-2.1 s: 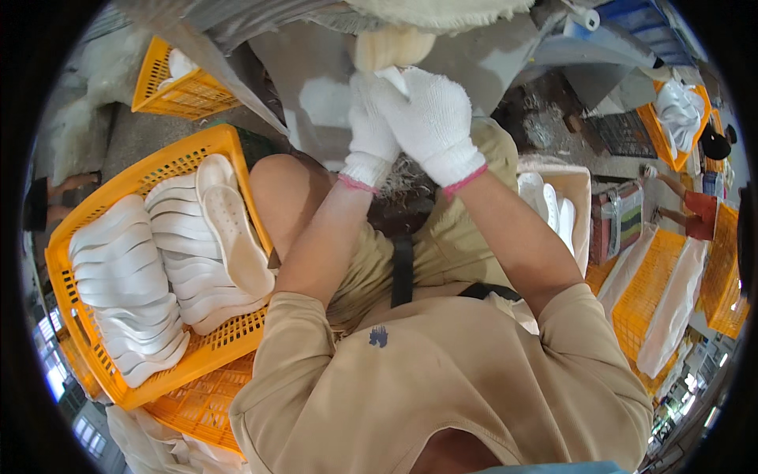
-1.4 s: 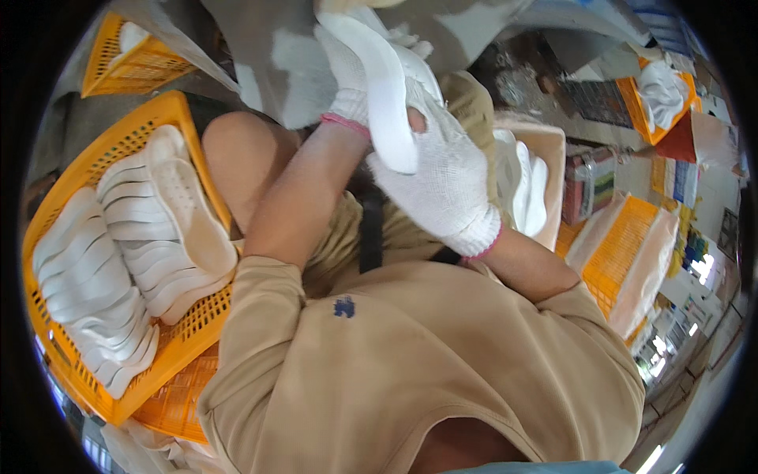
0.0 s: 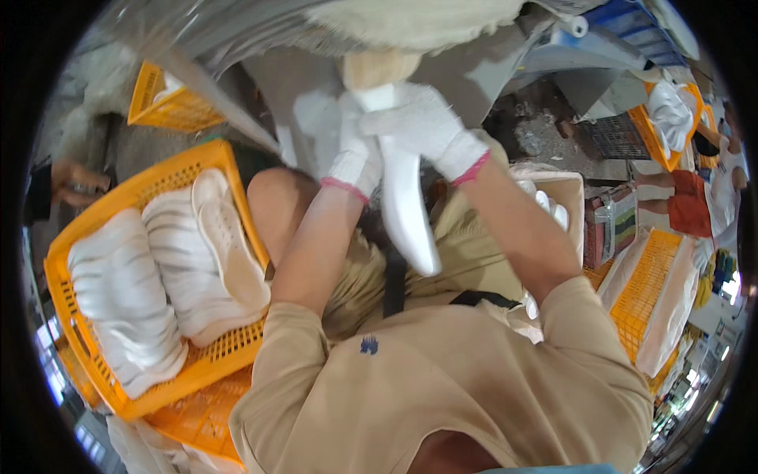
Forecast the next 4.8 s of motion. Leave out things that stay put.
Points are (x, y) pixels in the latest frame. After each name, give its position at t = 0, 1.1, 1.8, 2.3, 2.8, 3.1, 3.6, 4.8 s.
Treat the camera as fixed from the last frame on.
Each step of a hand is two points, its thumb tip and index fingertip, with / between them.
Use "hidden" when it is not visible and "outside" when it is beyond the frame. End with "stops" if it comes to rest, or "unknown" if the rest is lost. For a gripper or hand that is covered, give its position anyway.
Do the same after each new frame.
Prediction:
white shoe sole: (400, 178) (397, 153) (426, 173) (391, 144) (443, 168) (537, 242) hidden hidden
white shoe sole: (233, 250) (233, 250) (233, 250) (233, 250) (233, 250) (233, 250) (233, 250) (511, 100)
left hand: (355, 90)/(381, 82) (352, 88)/(376, 82) (354, 95)/(396, 84) (356, 79)/(367, 75) (383, 104)/(409, 102) (406, 119)/(410, 133) (344, 196)/(341, 180) (473, 69)/(480, 64)
right hand: (358, 137)/(367, 111) (426, 197)/(428, 181) (437, 211)/(442, 186) (409, 140)/(392, 140) (465, 213)/(471, 196) (530, 268)/(539, 265) (503, 230)/(520, 223) (536, 149)/(547, 122)

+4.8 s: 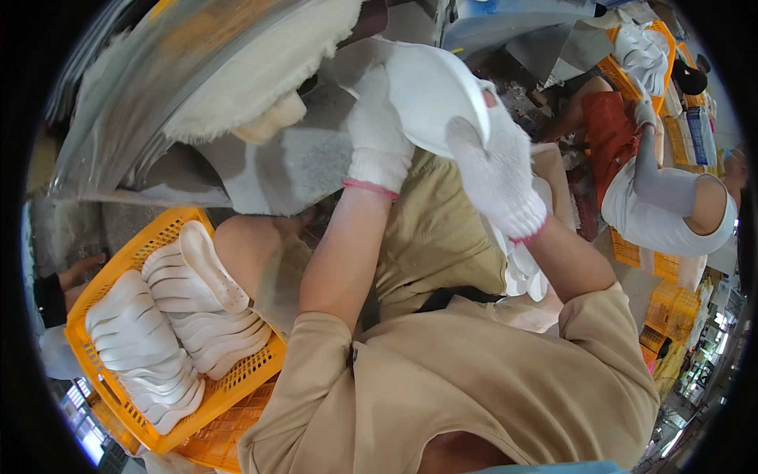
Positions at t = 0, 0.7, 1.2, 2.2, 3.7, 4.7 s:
white shoe sole: (420, 95) (337, 105) (408, 100) (357, 153) (318, 150) (289, 134)
left hand: (382, 71)/(395, 61) (309, 129)/(289, 125) (366, 76)/(375, 71) (302, 117)/(352, 101) (321, 108)/(335, 90) (270, 117)/(295, 106)
right hand: (458, 142)/(469, 106) (359, 70)/(366, 67) (435, 122)/(446, 89) (390, 189)/(372, 175) (327, 198)/(330, 169) (273, 178)/(292, 149)

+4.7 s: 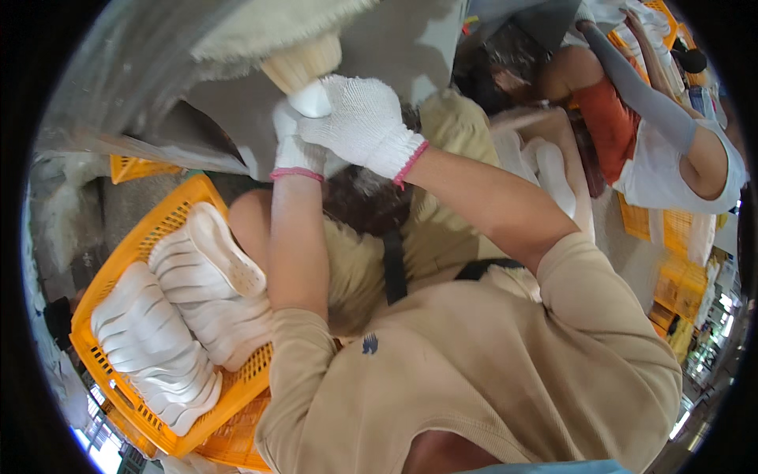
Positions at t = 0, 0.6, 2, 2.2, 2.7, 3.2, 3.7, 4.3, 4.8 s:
white shoe sole: (310, 101) (364, 96) (371, 135) (368, 138) (388, 147) (400, 54) (400, 54) (413, 80) (411, 72)
left hand: (291, 83)/(318, 71) (330, 88)/(346, 80) (300, 82)/(319, 63) (301, 84)/(322, 66) (319, 102)/(344, 87) (336, 33)/(371, 12) (338, 34)/(375, 12) (347, 48)/(383, 32) (349, 39)/(386, 25)
right hand: (304, 136)/(321, 110) (326, 120)/(334, 93) (366, 145)/(363, 125) (360, 155)/(362, 132) (411, 189)/(415, 165) (415, 53)/(408, 41) (426, 35)/(415, 39) (436, 65)/(427, 64) (424, 56)/(420, 55)

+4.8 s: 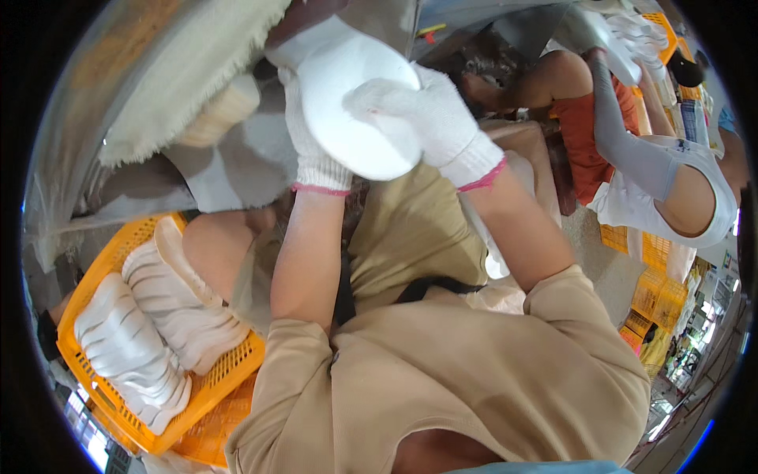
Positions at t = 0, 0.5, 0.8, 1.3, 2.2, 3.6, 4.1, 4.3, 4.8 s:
white shoe sole: (349, 97) (354, 168) (314, 188) (321, 175) (344, 189) hidden hidden hidden hidden
stack of white shoe soles: (130, 346) (130, 346) (130, 346) (130, 346) (130, 346) (130, 346) (138, 328) (137, 332) (158, 303)
left hand: (288, 63)/(332, 42) (277, 129)/(309, 102) (236, 141)/(267, 117) (264, 142)/(285, 123) (265, 156)/(284, 130) (98, 315)/(87, 319) (118, 383)/(126, 390) (111, 368)/(113, 369) (182, 318)/(155, 322)
right hand: (355, 85)/(357, 80) (378, 213)/(394, 179) (304, 206)/(316, 182) (346, 225)/(352, 184) (383, 239)/(391, 192) (385, 238)/(384, 214) (358, 226)/(354, 199) (379, 227)/(379, 203) (309, 255)/(297, 227)

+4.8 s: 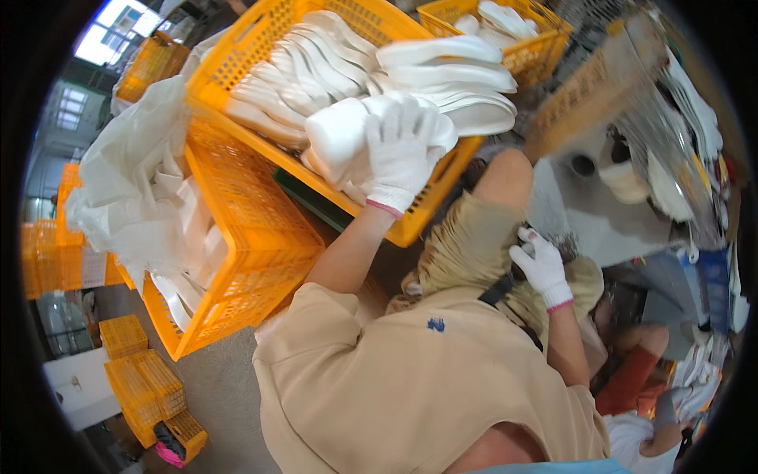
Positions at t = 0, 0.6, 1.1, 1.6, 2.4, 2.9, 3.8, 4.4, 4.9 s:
white shoe sole: hidden hidden hidden (593, 262) (614, 209) (621, 247) (622, 243) (592, 204) (580, 220)
stack of white shoe soles: (409, 109) (433, 132) stops
left hand: (435, 144)/(427, 113) (383, 162)/(362, 117) (344, 111)/(333, 105) (578, 227)/(580, 221) (590, 178)/(582, 177) (625, 225)/(621, 222) (622, 224)/(619, 229) (588, 174)/(600, 194) (591, 163)/(610, 186)
right hand: (517, 251)/(524, 234) (528, 259)/(530, 246) (525, 282)/(533, 266) (603, 302)/(605, 292) (636, 234)/(633, 235) (631, 252)/(639, 247) (610, 268)/(620, 255) (593, 216)/(600, 215) (583, 209)/(590, 206)

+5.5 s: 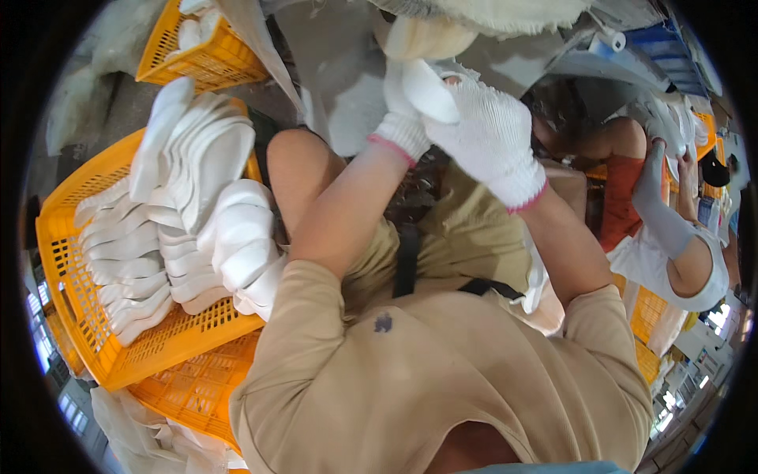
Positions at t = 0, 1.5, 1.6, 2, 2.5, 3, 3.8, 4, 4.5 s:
white shoe sole: (429, 92) (429, 146) (430, 147) (433, 133) (459, 143) (463, 141) (564, 231) (551, 236) hidden
left hand: (390, 52)/(428, 43) (398, 62)/(425, 64) (406, 62)/(433, 68) (381, 71)/(412, 73) (398, 64)/(435, 63) (393, 70)/(438, 68) (482, 224)/(476, 207) (224, 284)/(205, 274) (244, 271)/(207, 273)
right hand: (425, 110)/(436, 87) (411, 117)/(418, 88) (415, 117)/(425, 83) (445, 207)/(455, 190) (499, 185)/(492, 172) (483, 194)/(479, 172) (571, 271)/(568, 260) (574, 253)/(576, 242) (489, 192)/(487, 171)

